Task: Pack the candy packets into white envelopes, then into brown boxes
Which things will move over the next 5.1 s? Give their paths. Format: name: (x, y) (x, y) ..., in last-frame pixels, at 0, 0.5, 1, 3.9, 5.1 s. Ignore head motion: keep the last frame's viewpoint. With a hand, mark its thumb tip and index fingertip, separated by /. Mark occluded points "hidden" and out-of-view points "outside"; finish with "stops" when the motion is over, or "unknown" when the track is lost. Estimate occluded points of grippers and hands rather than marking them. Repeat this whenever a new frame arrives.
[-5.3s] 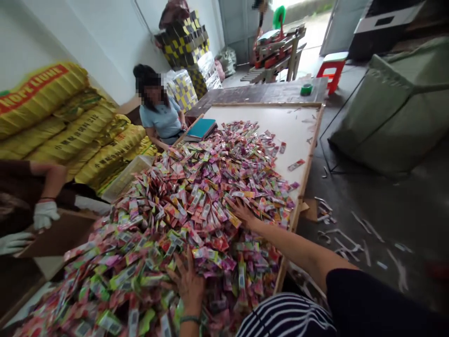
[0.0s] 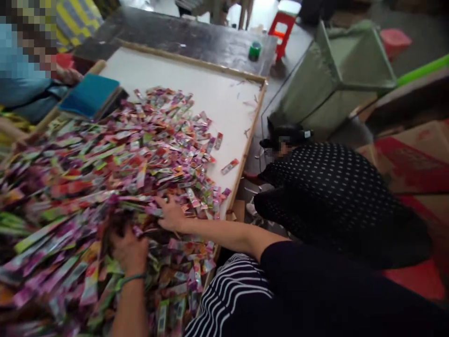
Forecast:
pile of colorful candy packets: (112, 201) (175, 177) (128, 200) stops
brown cardboard box with white label: hidden hidden hidden (213, 251) (230, 177)
left hand: (147, 231)/(129, 220) (151, 223)/(130, 210) (170, 317)/(161, 297) (169, 294)/(165, 291) (238, 192)/(205, 208)
right hand: (157, 220)/(155, 197) (199, 257)/(189, 245) (213, 284)/(204, 273) (223, 215)/(227, 211) (209, 160)/(210, 161)

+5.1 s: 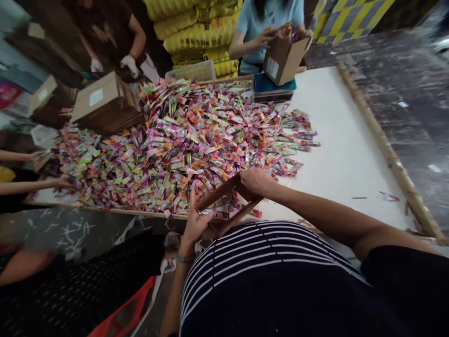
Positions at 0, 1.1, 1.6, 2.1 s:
brown cardboard box with white label: (228, 204) (235, 200) (231, 192) (195, 201)
left hand: (212, 212)/(196, 190) (250, 213)/(228, 185) (246, 201)/(234, 177) (183, 199)/(181, 196)
right hand: (239, 182)/(241, 184) (233, 187)/(231, 187) (267, 156)/(268, 153) (237, 181)/(243, 170)

